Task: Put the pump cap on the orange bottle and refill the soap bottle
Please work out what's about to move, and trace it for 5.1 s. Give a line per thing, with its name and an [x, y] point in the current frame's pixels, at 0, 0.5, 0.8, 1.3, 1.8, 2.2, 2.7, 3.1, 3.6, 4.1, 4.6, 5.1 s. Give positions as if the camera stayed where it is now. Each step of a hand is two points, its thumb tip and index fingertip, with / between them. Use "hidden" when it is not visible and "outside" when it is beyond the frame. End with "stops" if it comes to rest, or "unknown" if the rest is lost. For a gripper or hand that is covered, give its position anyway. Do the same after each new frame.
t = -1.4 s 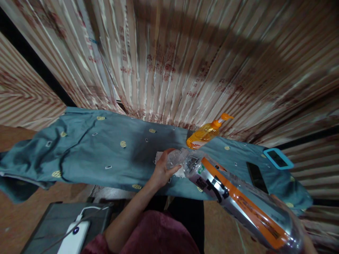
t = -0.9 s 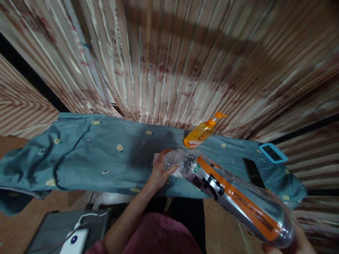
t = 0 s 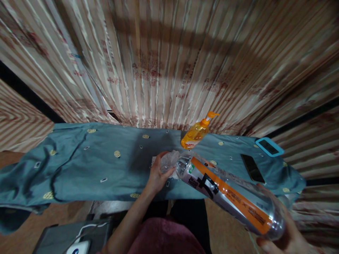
right hand: [245, 230]/[258, 191] [257, 234]/[258, 191] [267, 231]/[260, 191] [265, 232]/[260, 192] [266, 234]/[263, 192] [264, 234]/[260, 198] [267, 230]/[262, 194] [258, 224]/[260, 194] [258, 222]/[259, 193] [260, 223]/[260, 192] [259, 224]/[262, 194] [249, 224]/[259, 194]

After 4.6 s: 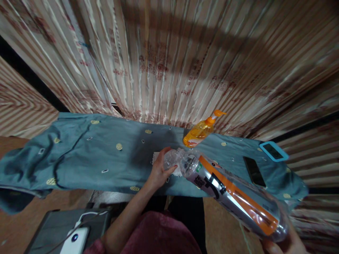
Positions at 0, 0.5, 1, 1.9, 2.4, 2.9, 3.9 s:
large clear plastic bottle with orange and silver label: [233, 195] [231, 196] [228, 198] [223, 193] [221, 191] [220, 190] [220, 184]
right hand: [260, 227]/[264, 197] [250, 226]/[261, 197] [246, 230]/[257, 200] [239, 225]/[251, 192] [235, 218]/[248, 191] [233, 217]/[247, 192] [237, 218]/[247, 186]

